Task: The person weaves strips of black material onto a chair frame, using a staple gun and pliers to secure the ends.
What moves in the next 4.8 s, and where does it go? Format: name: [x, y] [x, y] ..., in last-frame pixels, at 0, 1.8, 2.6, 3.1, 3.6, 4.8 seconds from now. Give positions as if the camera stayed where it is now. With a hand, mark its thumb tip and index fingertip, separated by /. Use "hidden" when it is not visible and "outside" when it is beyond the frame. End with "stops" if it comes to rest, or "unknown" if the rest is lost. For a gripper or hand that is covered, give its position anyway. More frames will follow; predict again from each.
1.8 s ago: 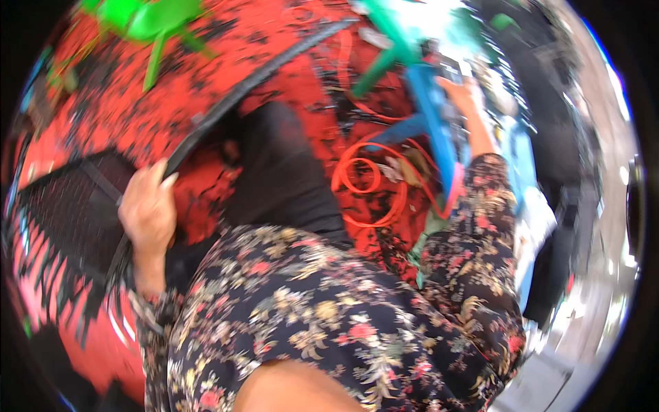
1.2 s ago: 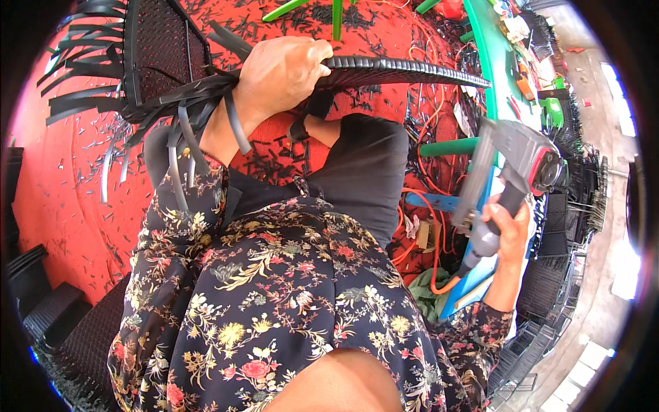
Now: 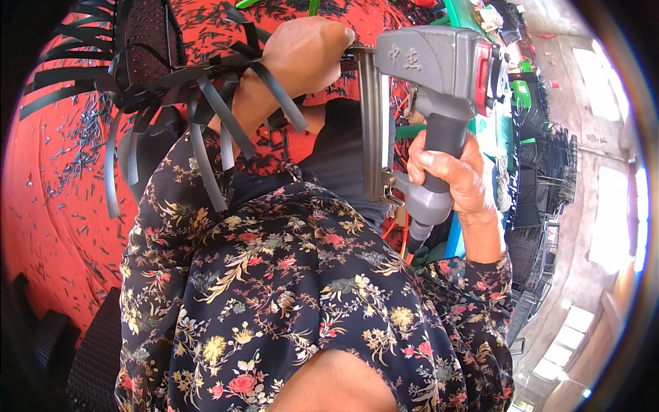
black woven chair: [237, 72] [282, 37] [248, 48] [251, 50] [255, 38] [279, 12]
gray pneumatic staple gun: [427, 103] [489, 186] stops
steel knife with tassel: hidden hidden hidden [459, 287] [316, 86] [259, 44]
left hand: [326, 53]/[342, 42] [244, 8]/outside [231, 13]/[233, 1] [278, 24]/[275, 8] [283, 12]/outside outside
right hand: [427, 155]/[416, 156] [471, 180]/[485, 174] [458, 276]/[459, 278] [491, 268]/[492, 269] [335, 116]/[334, 117] [240, 63]/[247, 59]

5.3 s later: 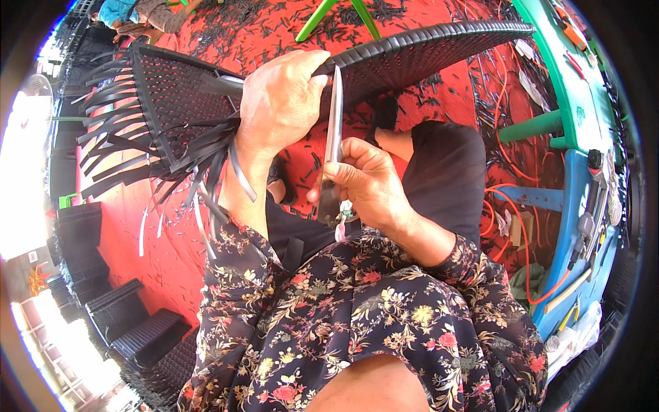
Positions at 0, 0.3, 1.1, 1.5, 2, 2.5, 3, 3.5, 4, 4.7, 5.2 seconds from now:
black woven chair: [321, 88] [322, 88] [329, 93] [333, 96] [352, 89] [363, 93] [326, 113] [324, 114] [333, 109] [337, 100] [331, 115]
steel knife with tassel: [334, 139] [341, 146] [334, 151] [354, 153] [550, 215] [562, 311] stops
yellow-handled pliers: [570, 315] [570, 315] [570, 315] [570, 315] [570, 315] [578, 303] [571, 327] [616, 206] [388, 65] [437, 41] hidden
left hand: [319, 75]/[324, 53] [316, 73]/[321, 52] [319, 80]/[326, 58] [325, 80]/[328, 57] [331, 69]/[308, 49] [311, 67]/[295, 46] [306, 84]/[285, 39] [313, 64]/[312, 57] [331, 47]/[325, 51] [324, 32]/[319, 44] [329, 62]/[333, 63]
right hand: [325, 163]/[327, 164] [348, 153]/[340, 153] [326, 160]/[326, 154] [352, 167]/[346, 158] [534, 221]/[541, 212] [568, 303]/[578, 301] [581, 313]/[587, 312] [610, 211]/[619, 192] [405, 69]/[412, 29] [439, 56]/[457, 32] [600, 274]/[603, 284]

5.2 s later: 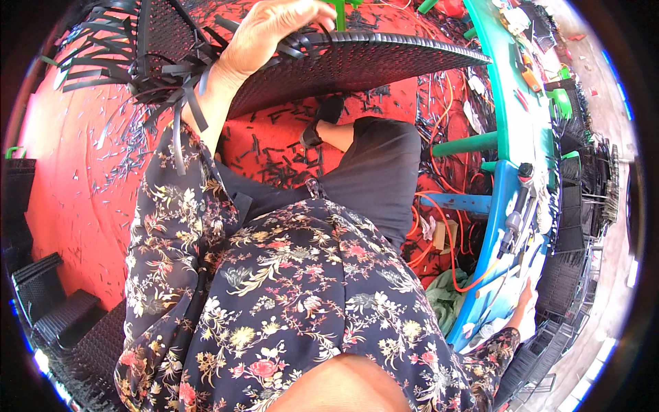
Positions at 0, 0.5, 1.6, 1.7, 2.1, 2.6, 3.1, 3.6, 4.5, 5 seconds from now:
black woven chair: [304, 74] [302, 77] [286, 77] [286, 82] [287, 105] [288, 97] [303, 89] [333, 70] [330, 65] [336, 64]
black weaving strip: [293, 49] [293, 53] [384, 52] [389, 56] [367, 69] [344, 59] [327, 55] [328, 48] [328, 31] [350, 38]
left hand: [322, 26]/[321, 30] [305, 13]/outside [334, 63]/[342, 43] [335, 72]/[344, 52] [340, 99]/[342, 82] [341, 92]/[346, 72] [337, 73]/[359, 58] [328, 63]/[351, 47] [329, 52]/[353, 38] [345, 50]/[355, 38]
right hand: [528, 274]/[532, 283] [479, 135]/[481, 117] [376, 46]/[373, 66] [381, 56]/[382, 80] [362, 28]/[370, 44] [320, 29]/[332, 38] [314, 46]/[321, 45] [312, 38]/[317, 36] [329, 31]/[315, 27] [357, 29]/[345, 22]

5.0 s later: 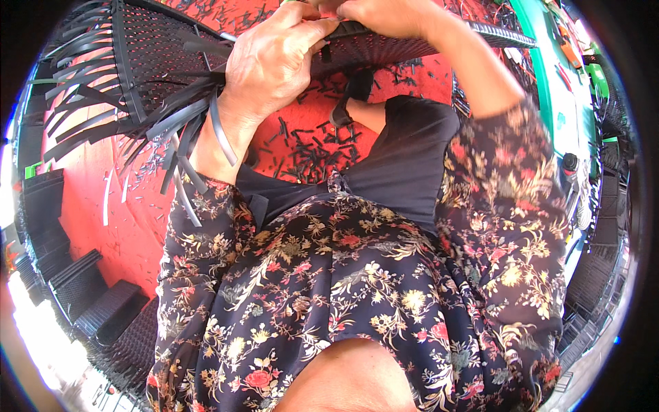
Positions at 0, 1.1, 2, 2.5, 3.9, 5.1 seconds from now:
black woven chair: [314, 57] [315, 62] [324, 71] [313, 68] [310, 75] [315, 69]
gray pneumatic staple gun: [569, 175] [569, 175] [569, 175] [569, 175] [394, 125] [549, 143]
black weaving strip: [335, 21] [334, 60] [326, 42] [269, 36] hidden hidden
left hand: [322, 38]/[330, 23] [324, 54]/[336, 34] [331, 58]/[325, 48] [281, 47]/[285, 42] [360, 38]/[337, 33] [335, 22]/[323, 26]
right hand: [339, 9]/[324, 3] [334, 69]/[334, 90] [371, 128]/[370, 136] [550, 175]/[558, 181] [422, 187]/[429, 172] [541, 157]/[537, 150]

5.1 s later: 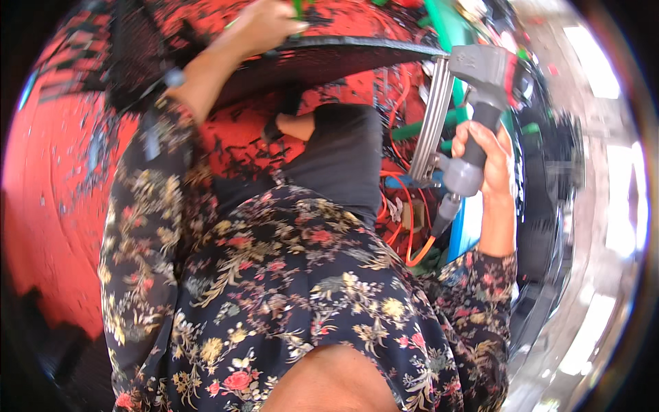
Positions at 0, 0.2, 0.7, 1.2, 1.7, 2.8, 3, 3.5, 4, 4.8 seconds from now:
black woven chair: [263, 74] [267, 63] [263, 47] [262, 50] [260, 49] [256, 56] [252, 60] [257, 57] [250, 55] [239, 61]
gray pneumatic staple gun: [474, 113] [484, 141] [491, 163] stops
yellow-handled pliers: hidden hidden hidden [484, 274] [407, 23] [491, 153] [494, 251] stops
black weaving strip: hidden [257, 17] [194, 2] hidden hidden hidden hidden hidden hidden hidden
black weaving strip: hidden hidden hidden hidden hidden hidden [259, 38] [259, 38] [263, 31] [301, 42]
left hand: [289, 31]/[276, 35] [270, 30]/[258, 28] [203, 11]/[200, 9] [224, 11]/[218, 3] outside [280, 44]/[285, 32] [284, 13]/[282, 26] outside outside [296, 7]/outside
right hand: [468, 127]/[464, 124] [471, 149]/[490, 136] [496, 188]/[506, 191] [480, 268]/[484, 267] [395, 59]/[401, 30] [482, 162]/[491, 154] [491, 246]/[500, 253] [307, 76]/[306, 56] [275, 42]/[276, 24] [303, 51]/[304, 35]

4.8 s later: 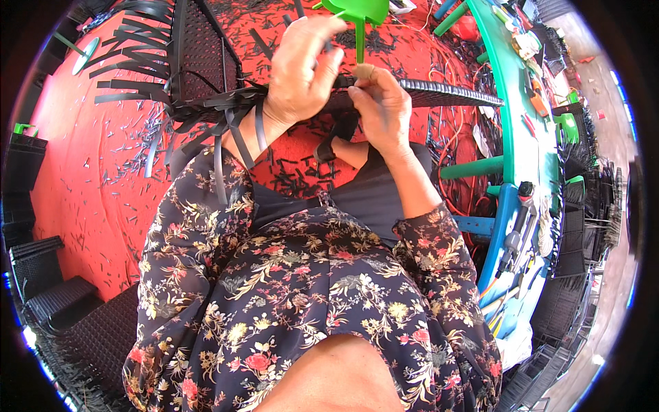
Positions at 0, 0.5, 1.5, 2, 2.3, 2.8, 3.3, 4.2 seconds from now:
black woven chair: [288, 93] [291, 108] [294, 114] [298, 117] [294, 113] [306, 103] [315, 102] [322, 96]
black weaving strip: [348, 82] [389, 76] [400, 69] [373, 89] [357, 82] [334, 70] [344, 66] [337, 61]
left hand: [342, 50]/[345, 27] [339, 75]/[340, 69] [349, 108]/[351, 97] [357, 119]/[347, 106] [357, 116]/[347, 103] [344, 102]/[367, 85] [340, 97]/[360, 84] [329, 89]/[358, 74]
right hand: [350, 90]/[352, 75] [369, 83]/[362, 88] [384, 78]/[378, 94] [365, 61]/[372, 78] [338, 39]/[354, 52] [326, 73]/[335, 72] [349, 67]/[324, 10] [344, 64]/[327, 58]

